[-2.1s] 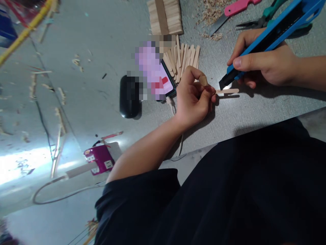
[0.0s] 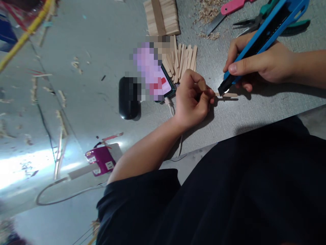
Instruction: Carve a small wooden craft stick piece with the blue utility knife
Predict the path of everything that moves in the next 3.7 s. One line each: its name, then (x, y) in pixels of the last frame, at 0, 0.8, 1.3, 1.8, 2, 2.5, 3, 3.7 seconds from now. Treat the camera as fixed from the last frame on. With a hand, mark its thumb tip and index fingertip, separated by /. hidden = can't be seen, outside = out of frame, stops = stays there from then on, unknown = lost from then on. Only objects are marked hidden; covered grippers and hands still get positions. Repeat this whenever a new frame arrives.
blue utility knife: (266, 37) (272, 42) (274, 42) (273, 69) (271, 77) (269, 87) (270, 93) (272, 93)
left hand: (214, 88)/(202, 90) (216, 90)/(207, 89) (218, 90)/(207, 87) (220, 96)/(212, 90) (218, 97)/(213, 89) (219, 95)/(217, 91) (221, 96)/(213, 88) (225, 97)/(211, 88)
right hand: (222, 75)/(229, 67) (226, 79)/(229, 72) (233, 79)/(235, 77) (234, 95)/(227, 88) (234, 103)/(227, 93) (237, 106)/(224, 98) (235, 105)/(227, 103) (237, 104)/(231, 102)

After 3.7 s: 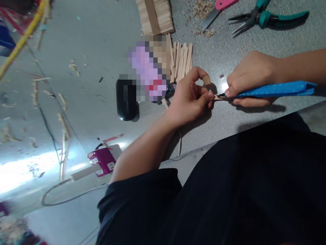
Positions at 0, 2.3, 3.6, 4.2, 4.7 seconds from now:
blue utility knife: (270, 90) (278, 72) (290, 54) (280, 52) (277, 83)
small wooden craft stick: (224, 99) (238, 134) (226, 98) (228, 120) (229, 104)
left hand: (222, 95)/(208, 87) (229, 131)/(229, 131) (217, 100)/(208, 89) (233, 144)/(231, 127) (222, 125)/(237, 107)
right hand: (234, 103)/(229, 100) (243, 87)/(229, 78) (240, 64)/(232, 41) (235, 84)/(225, 72) (241, 97)/(232, 88)

